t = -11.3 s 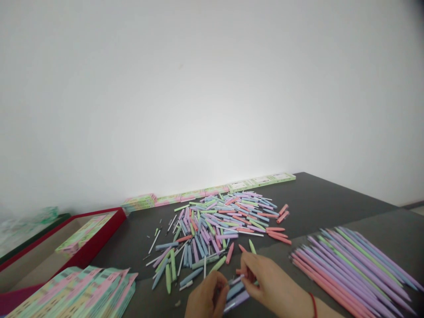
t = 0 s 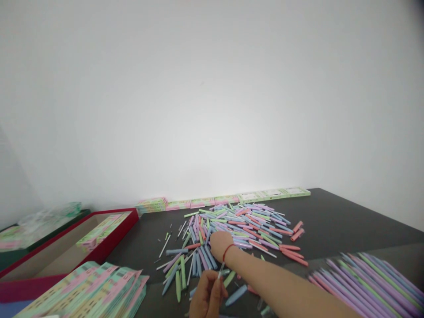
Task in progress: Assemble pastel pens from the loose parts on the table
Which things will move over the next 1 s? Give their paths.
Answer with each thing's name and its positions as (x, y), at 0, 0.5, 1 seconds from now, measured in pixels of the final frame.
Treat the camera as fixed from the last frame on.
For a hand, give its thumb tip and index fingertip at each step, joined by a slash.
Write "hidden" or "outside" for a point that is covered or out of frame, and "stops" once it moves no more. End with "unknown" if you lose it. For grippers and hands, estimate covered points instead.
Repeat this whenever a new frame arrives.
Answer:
thin pen refill: (221, 272) (227, 280) (236, 292)
purple pen half: hidden (251, 267) (257, 276)
left hand: (219, 279)/(223, 288) (226, 284)/(228, 295) (232, 296)/(234, 302)
right hand: (206, 247)/(207, 239) (248, 264)/(248, 272) (254, 279)/(252, 279)

